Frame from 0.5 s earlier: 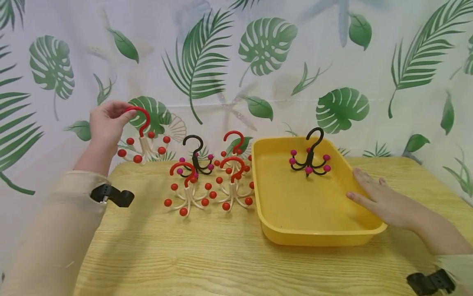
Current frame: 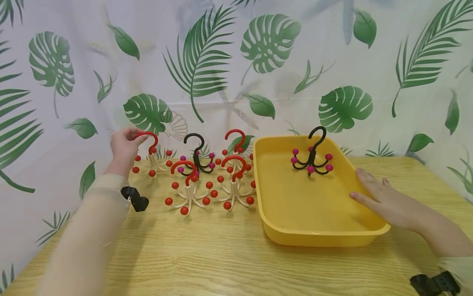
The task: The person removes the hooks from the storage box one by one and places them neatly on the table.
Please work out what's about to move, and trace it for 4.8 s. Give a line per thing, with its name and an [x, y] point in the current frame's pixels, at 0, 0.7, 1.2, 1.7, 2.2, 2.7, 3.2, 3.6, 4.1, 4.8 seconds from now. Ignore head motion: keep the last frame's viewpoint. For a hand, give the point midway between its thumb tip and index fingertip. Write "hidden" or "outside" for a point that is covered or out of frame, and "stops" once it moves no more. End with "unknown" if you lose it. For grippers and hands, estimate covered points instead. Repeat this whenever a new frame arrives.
black multi-prong hanger with pink balls: [311, 156] [311, 156] [311, 156] [311, 156] [311, 156] [311, 156] [311, 156] [311, 156] [312, 156] [317, 166]
left hand: [161, 135] [164, 139] [163, 123] [217, 99] [283, 115] [311, 118] [311, 128] [312, 136] [320, 138] [330, 138]

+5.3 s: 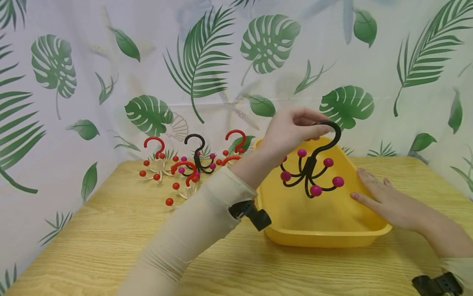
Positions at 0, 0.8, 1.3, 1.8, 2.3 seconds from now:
black multi-prong hanger with pink balls: [310, 165] [176, 162] [135, 179] [139, 193] [146, 192]
left hand: [327, 127] [182, 125] [141, 149] [147, 165] [153, 165]

